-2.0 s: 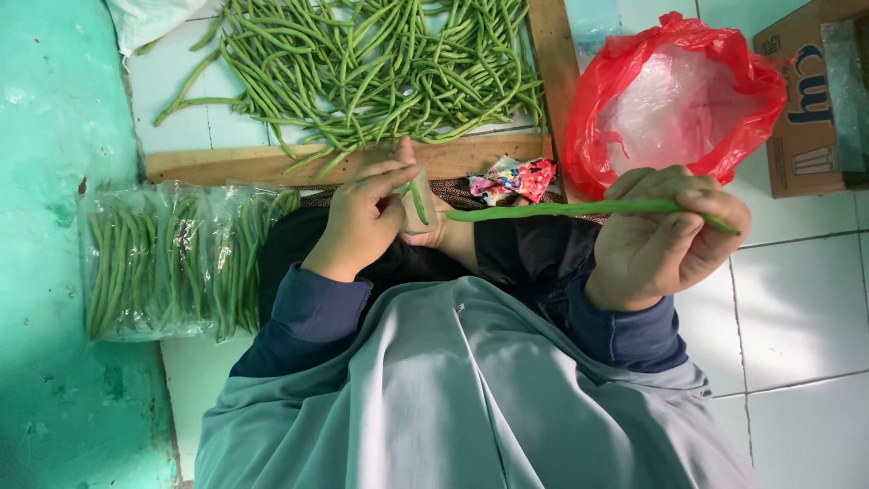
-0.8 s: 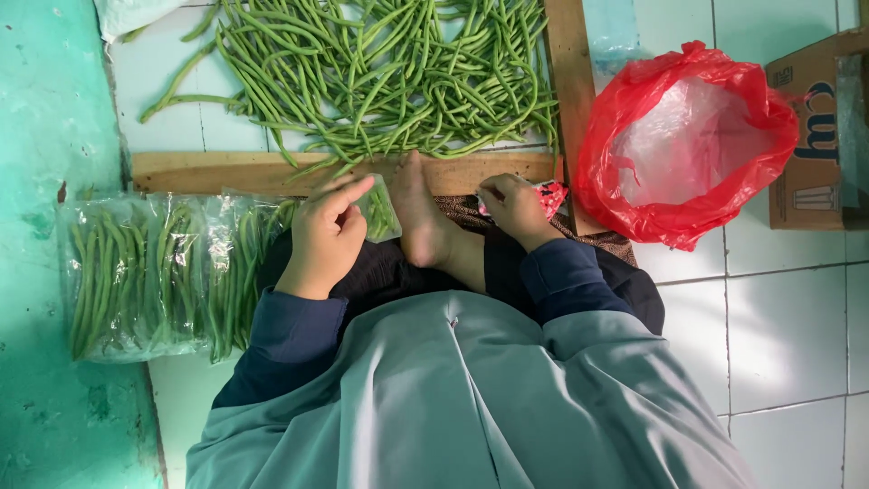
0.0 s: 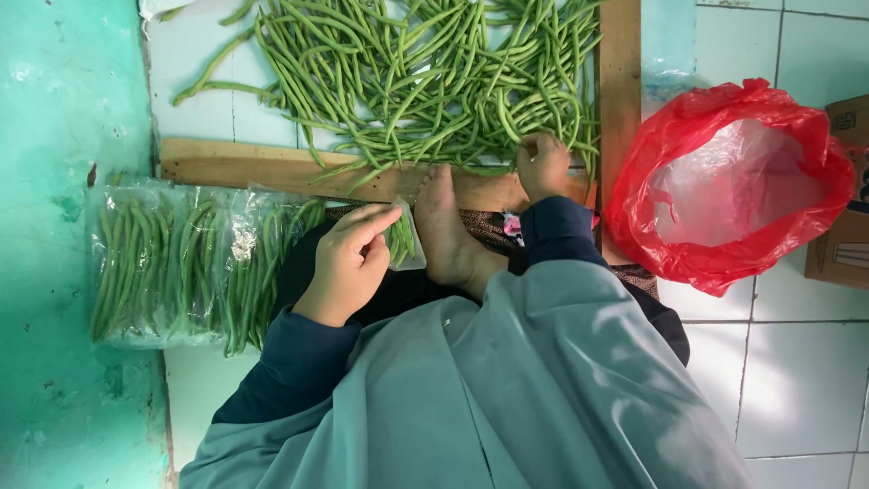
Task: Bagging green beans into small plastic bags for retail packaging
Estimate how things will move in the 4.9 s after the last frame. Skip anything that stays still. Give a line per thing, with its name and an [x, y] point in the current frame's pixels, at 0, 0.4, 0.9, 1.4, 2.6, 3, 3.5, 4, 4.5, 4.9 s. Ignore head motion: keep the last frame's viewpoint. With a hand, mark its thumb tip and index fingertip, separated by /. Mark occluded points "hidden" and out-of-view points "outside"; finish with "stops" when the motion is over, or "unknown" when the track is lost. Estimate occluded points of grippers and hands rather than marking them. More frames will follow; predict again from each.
small clear plastic bag of green beans: [403, 238] [407, 254] [418, 277] [376, 262] [389, 221] [391, 216] [388, 212] [386, 215] [388, 215] [387, 222]
green bean: [511, 125] [535, 173] [456, 294] hidden hidden hidden hidden hidden hidden hidden
left hand: [377, 234]/[401, 209] [384, 247]/[406, 222] [398, 264]/[426, 245] [352, 248]/[371, 224] [361, 210]/[375, 191] [367, 209]/[383, 189] [366, 210]/[381, 189] [364, 212]/[379, 192] [365, 211]/[380, 192] [365, 219]/[381, 199]
right hand: [525, 145]/[530, 142] [563, 215]/[567, 201] [478, 313]/[478, 290] [521, 301]/[516, 286] [476, 240]/[475, 232] [455, 158]/[449, 136] [476, 127]/[475, 122] [555, 48]/[562, 39] [479, 128]/[486, 112] [489, 128]/[489, 126]

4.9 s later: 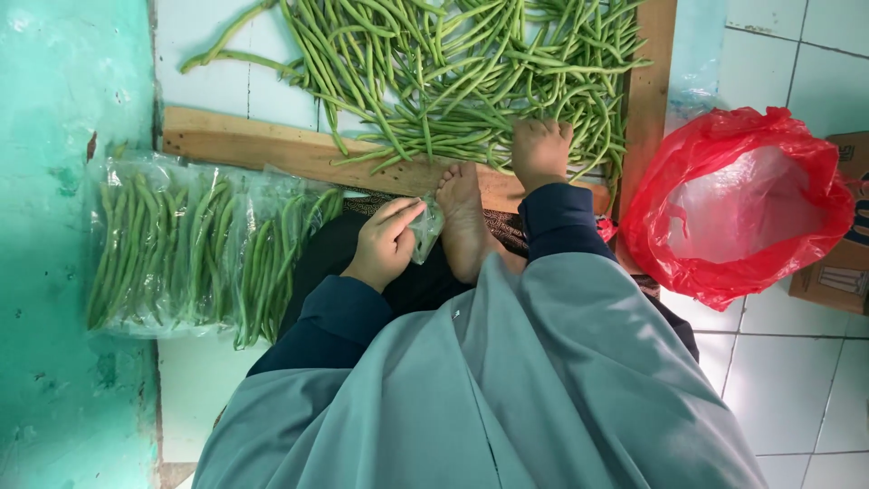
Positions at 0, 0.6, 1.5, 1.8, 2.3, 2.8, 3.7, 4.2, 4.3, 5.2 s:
small clear plastic bag of green beans: [426, 227] [430, 245] [452, 234] [463, 244] [459, 244] [463, 230] [446, 238] [456, 241] [457, 240] [473, 263]
green bean: hidden [530, 202] [623, 256] [586, 314] [498, 266] hidden hidden hidden hidden hidden
green bean: hidden [521, 209] [621, 328] [621, 328] [621, 328] [530, 215] [572, 235] [594, 354] [570, 346] hidden
left hand: [403, 221]/[424, 203] [407, 234]/[429, 220] [438, 214]/[464, 205] [453, 223]/[477, 209] [446, 223]/[473, 210] [434, 220]/[467, 204] [421, 229]/[448, 210] [435, 223]/[461, 199] [436, 223]/[463, 199] [450, 248]/[483, 226]
right hand: [521, 133]/[521, 131] [551, 226]/[550, 209] [653, 267]/[662, 265] [630, 326]/[639, 319] [510, 279]/[523, 259] [542, 237]/[542, 232] [566, 234]/[569, 223] [606, 386]/[604, 372] [571, 367]/[569, 356] [489, 298]/[512, 275]

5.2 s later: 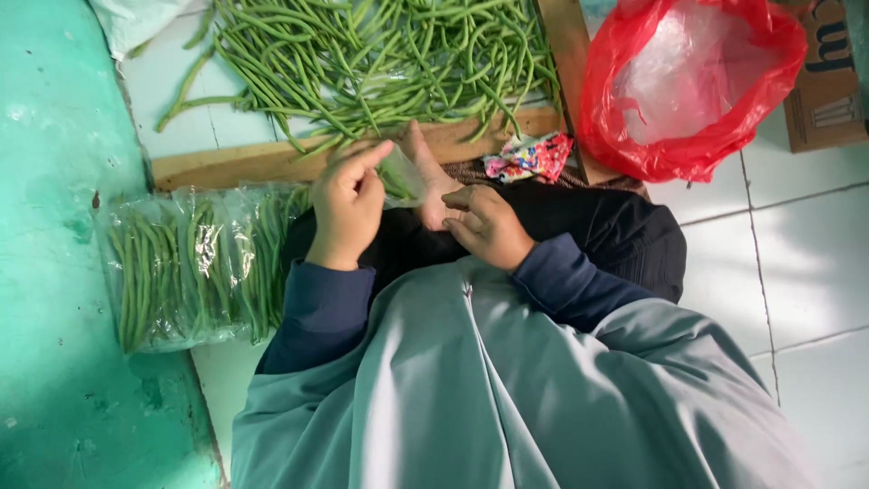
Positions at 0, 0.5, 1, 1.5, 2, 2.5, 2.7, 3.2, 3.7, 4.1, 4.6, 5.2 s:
small clear plastic bag of green beans: [398, 178] [464, 181] [483, 162] [465, 156] [458, 175] [456, 181] [454, 183] [468, 198] [488, 161] [442, 155] [460, 189] [464, 195]
left hand: [374, 171]/[392, 139] [439, 185]/[450, 157] [474, 235]/[463, 206] [454, 208]/[453, 208] [450, 214]/[445, 208] [451, 212]/[442, 209] [453, 213]/[446, 207] [455, 214]/[456, 201] [393, 185]/[376, 161] [398, 195]/[389, 183] [409, 189]/[423, 194] [437, 199]/[447, 208]
right hand: [439, 218]/[451, 190] [469, 193]/[469, 191] [512, 158]/[512, 154] [471, 191]/[476, 184] [463, 189]/[462, 183] [468, 180]/[467, 185] [468, 190]/[468, 186] [471, 212]/[482, 175] [513, 144]/[526, 146] [512, 125]/[506, 134] [507, 164]/[501, 176] [528, 174]/[518, 184]

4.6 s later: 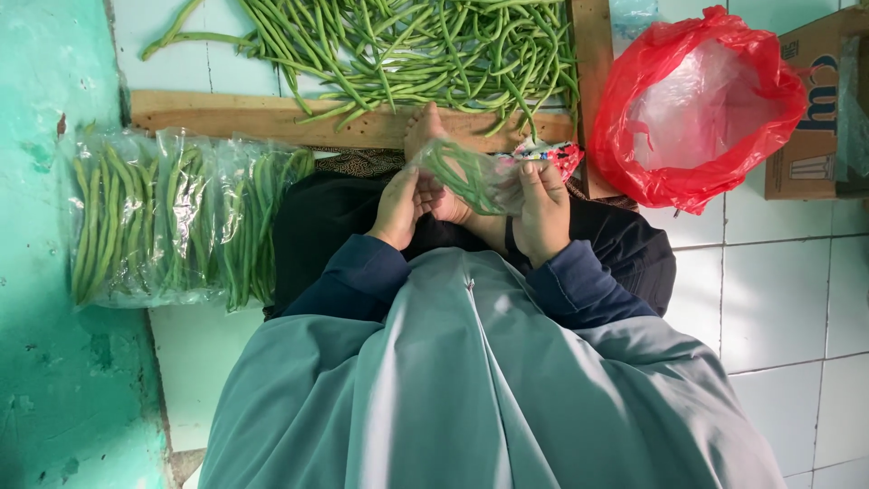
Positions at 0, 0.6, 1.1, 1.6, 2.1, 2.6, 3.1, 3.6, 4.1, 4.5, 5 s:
small clear plastic bag of green beans: [471, 178] [473, 185] [456, 164] [453, 149] [422, 165] [390, 93] [350, 63] [347, 71] [338, 45] [329, 26] [336, 39]
green bean: hidden hidden hidden hidden hidden hidden hidden hidden outside outside [396, 33]
left hand: [415, 169]/[429, 177] [442, 185]/[451, 196] [441, 155]/[446, 171] [397, 139]/[416, 157] [403, 155]/[435, 151] [368, 86]/[387, 103] [321, 80]/[337, 73] [327, 91]/[334, 71] [309, 68]/[333, 71] [296, 44]/[321, 31] [309, 53]/[319, 25]
right hand: [528, 161]/[519, 171] [543, 175]/[532, 183] [525, 194]/[519, 192] [518, 177]/[509, 180] [456, 209]/[452, 208] [489, 153]/[485, 154] [473, 75]/[475, 74] [445, 34]/[446, 16] outside outside [435, 14]/[431, 10]

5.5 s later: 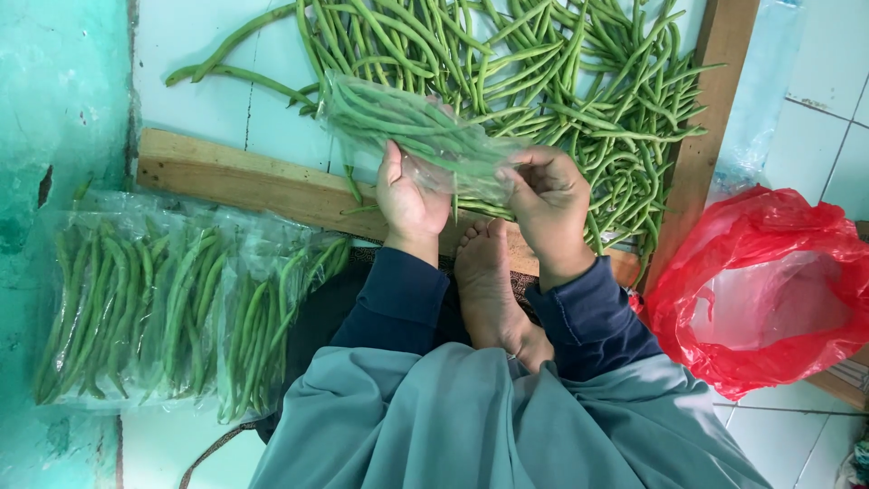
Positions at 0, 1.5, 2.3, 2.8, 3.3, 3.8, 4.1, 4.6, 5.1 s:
small clear plastic bag of green beans: [418, 136] [610, 447] [623, 480] [589, 339] [561, 321] [561, 332] [555, 335] [578, 402] [570, 430]
left hand: [389, 140]/[410, 115] [460, 398]/[517, 354] [547, 441]/[555, 411] [563, 375]/[544, 359] [554, 346]/[548, 332] [572, 338]/[561, 339] [561, 349]/[548, 340] [601, 400]/[597, 382] [561, 392]/[562, 385]
right hand: [501, 171]/[514, 161] outside outside [567, 381]/[571, 367] [546, 347]/[549, 336] [557, 340]/[554, 334] [554, 334]/[550, 330] [592, 382]/[577, 381] [617, 424]/[612, 405]

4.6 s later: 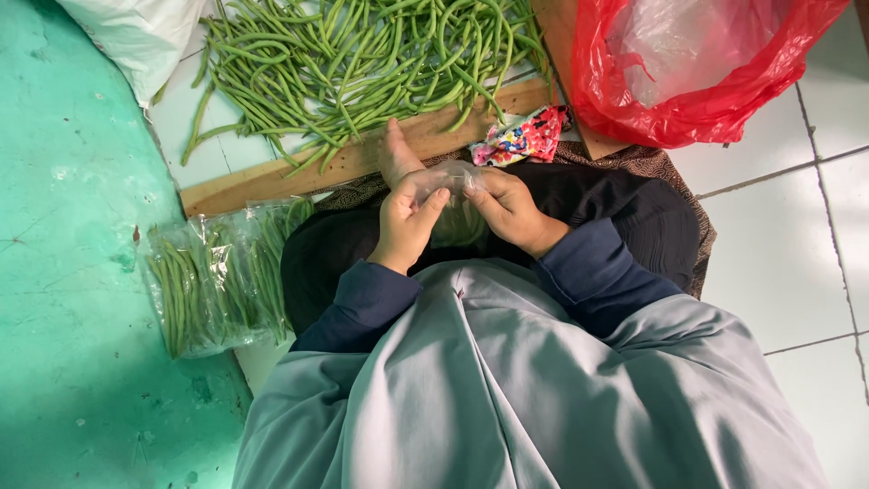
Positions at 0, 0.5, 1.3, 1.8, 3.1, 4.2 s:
small clear plastic bag of green beans: [456, 206] [436, 229] [450, 204] [413, 238] [244, 311] [245, 282]
left hand: [453, 188]/[447, 178] [424, 201]/[428, 196] [459, 232]/[456, 228] [434, 220]/[430, 215] [296, 297]/[263, 274] [271, 348]/[280, 335]
right hand: [467, 187]/[464, 196] [456, 193]/[448, 182] [483, 152]/[472, 155] [447, 204]/[448, 201] [324, 257]/[323, 257] [244, 225]/[245, 211]

